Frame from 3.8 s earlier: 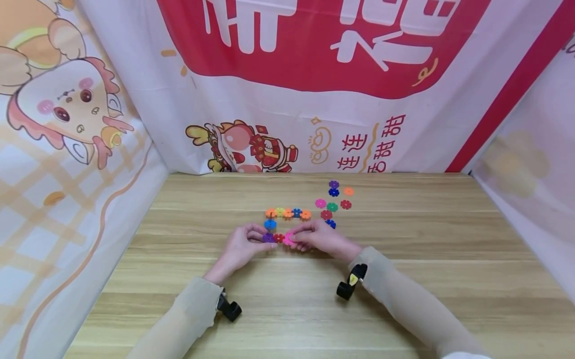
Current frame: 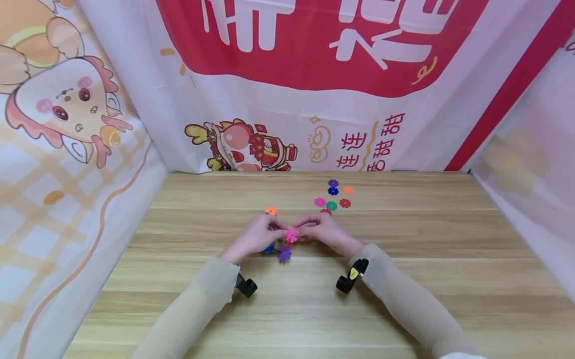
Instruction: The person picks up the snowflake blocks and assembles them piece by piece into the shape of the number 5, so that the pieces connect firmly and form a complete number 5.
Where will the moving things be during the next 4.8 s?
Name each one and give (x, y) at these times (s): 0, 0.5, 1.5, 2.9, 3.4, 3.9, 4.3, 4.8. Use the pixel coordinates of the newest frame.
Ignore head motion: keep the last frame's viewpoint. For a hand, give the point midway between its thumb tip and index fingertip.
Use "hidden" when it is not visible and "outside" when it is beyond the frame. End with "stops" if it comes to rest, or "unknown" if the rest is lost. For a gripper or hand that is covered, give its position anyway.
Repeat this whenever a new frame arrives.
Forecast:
dark blue snowflake block: hidden hidden (326, 224) (305, 225) stops
right hand: (290, 229) (304, 216) (322, 223) (302, 224) (301, 226) (312, 211) (317, 200) (314, 201)

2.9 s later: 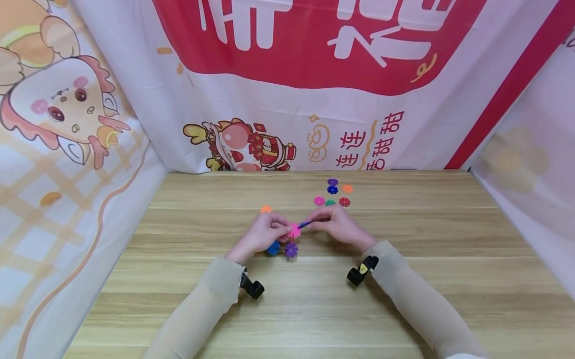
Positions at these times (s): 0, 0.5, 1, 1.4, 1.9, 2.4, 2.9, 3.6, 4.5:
pink snowflake block: (320, 201) (320, 201) (320, 201) (319, 201) (318, 201) (320, 209) (317, 215) (315, 220) (312, 224)
right hand: (302, 223) (301, 225) (312, 210) (316, 199) (313, 200) (315, 207) (313, 214) (311, 217) (308, 220)

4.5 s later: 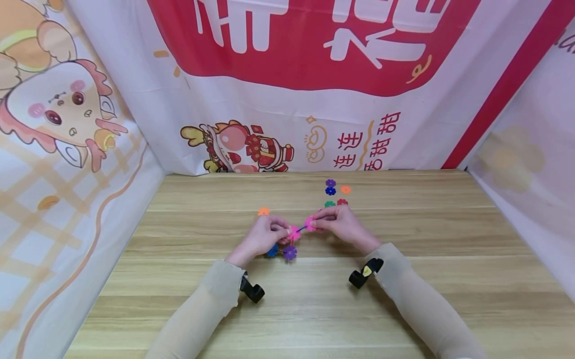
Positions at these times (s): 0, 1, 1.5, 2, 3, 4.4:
multicolored snowflake block chain: (271, 250) (288, 256) (291, 261) stops
pink snowflake block: (310, 224) (307, 212) (302, 213) (298, 213) (304, 212) (304, 215)
left hand: (286, 229) (291, 229) (290, 220) (291, 211) (296, 210) (298, 212)
right hand: (306, 221) (304, 209) (300, 209) (311, 204) (317, 213) (311, 210)

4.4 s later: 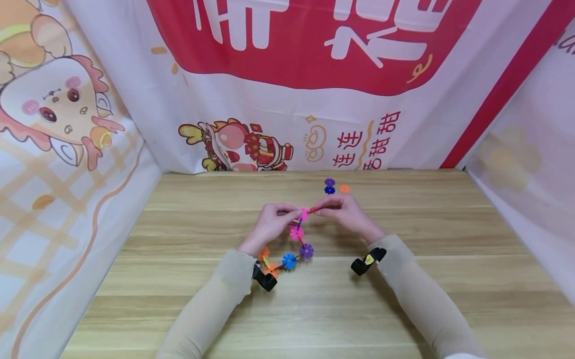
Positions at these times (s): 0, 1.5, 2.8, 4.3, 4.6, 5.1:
multicolored snowflake block chain: (289, 261) (288, 261) (287, 264) (288, 263) (288, 263) (307, 267)
pink snowflake block: (296, 233) (295, 234) (295, 236) (296, 236) (297, 237) (308, 238)
right hand: (310, 210) (328, 199) (322, 203) (318, 210) (317, 210) (317, 203)

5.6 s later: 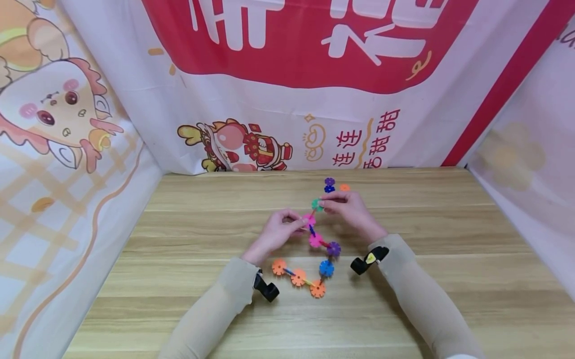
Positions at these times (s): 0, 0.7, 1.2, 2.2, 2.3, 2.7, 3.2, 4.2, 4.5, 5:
pink snowflake block: (310, 220) (303, 224) (300, 223) (300, 226) stops
red snowflake block: (314, 213) (306, 216) (304, 215) stops
red snowflake block: hidden hidden (340, 203) (339, 201) (338, 202) (331, 200) (324, 201) (318, 207) stops
left hand: (301, 219) (302, 207) stops
right hand: (315, 200) (310, 201) (331, 194) (335, 201) (334, 200) (326, 198) (320, 199) (315, 208) (314, 209) (323, 198)

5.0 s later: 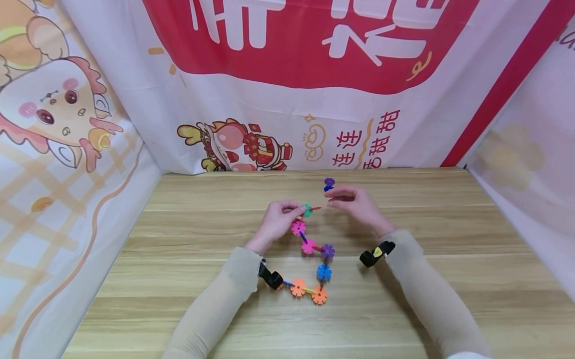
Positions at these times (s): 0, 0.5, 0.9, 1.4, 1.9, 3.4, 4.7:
orange snowflake block: (344, 188) (344, 188) (344, 188) (344, 187) (344, 191) (328, 206) (323, 204)
right hand: (323, 198) (345, 182) (342, 185) (341, 187) (340, 188) (326, 203) (320, 200)

